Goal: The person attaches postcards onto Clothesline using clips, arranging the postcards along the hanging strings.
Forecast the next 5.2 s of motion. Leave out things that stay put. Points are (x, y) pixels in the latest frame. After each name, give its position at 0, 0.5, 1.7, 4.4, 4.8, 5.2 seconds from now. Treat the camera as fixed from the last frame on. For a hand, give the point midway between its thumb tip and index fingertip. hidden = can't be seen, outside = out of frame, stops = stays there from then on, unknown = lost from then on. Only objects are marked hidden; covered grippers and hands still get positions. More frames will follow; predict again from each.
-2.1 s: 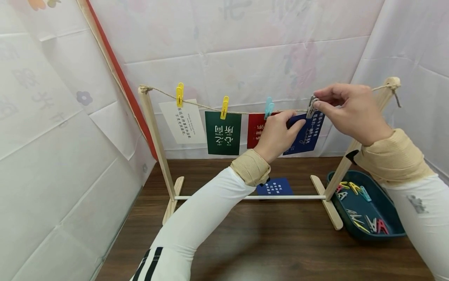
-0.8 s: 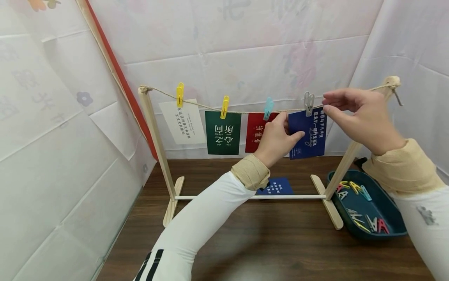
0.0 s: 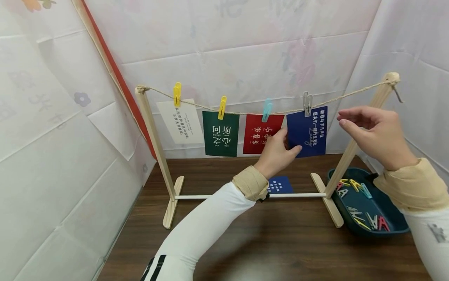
left hand: (294, 142) (290, 154) (271, 178) (254, 184) (254, 183) (257, 186)
right hand: (335, 118) (341, 135) (350, 175) unknown

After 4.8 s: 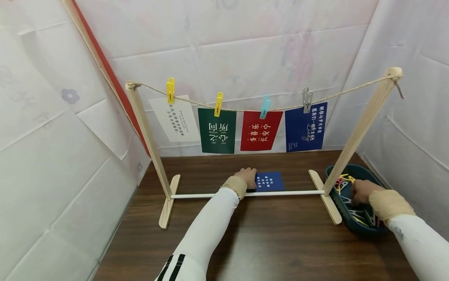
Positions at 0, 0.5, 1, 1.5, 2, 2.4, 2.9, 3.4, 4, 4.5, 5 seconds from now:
blue postcard with four text lines: (267, 182) (267, 182) (266, 180) (263, 178) (263, 178) (268, 181) (272, 176) (278, 175) (297, 179) (309, 176) (319, 170)
gray clothespin: hidden hidden hidden (349, 187) (357, 182) (361, 177) (361, 174) (362, 168) (361, 161) (364, 159) (365, 153)
left hand: (251, 180) (254, 183) (252, 181) (251, 174) (254, 175) (257, 178) (258, 176) (263, 176) (281, 182) (294, 179) (303, 174)

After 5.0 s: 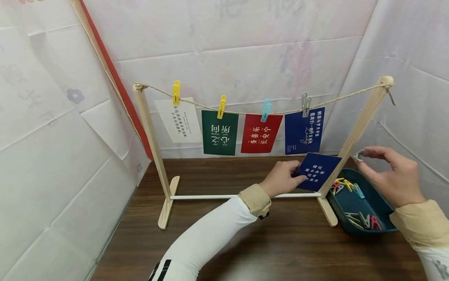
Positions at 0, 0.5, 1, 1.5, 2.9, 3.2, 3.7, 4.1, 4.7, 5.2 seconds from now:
blue postcard with four text lines: (316, 172) (321, 164) (325, 156) (329, 152) (341, 135) (344, 132) (346, 129) (346, 130) (345, 126) (345, 126)
gray clothespin: (360, 156) (366, 146) (370, 138) (370, 132) (370, 112) (371, 106) (365, 101) (361, 96) (358, 92) (355, 96)
left hand: (301, 176) (307, 166) (310, 162) (314, 158) (327, 142) (329, 139) (333, 136) (333, 136) (331, 133) (332, 131)
right hand: (359, 158) (365, 146) (370, 137) (371, 130) (373, 112) (373, 107) (366, 106) (362, 95) (361, 82) (360, 84)

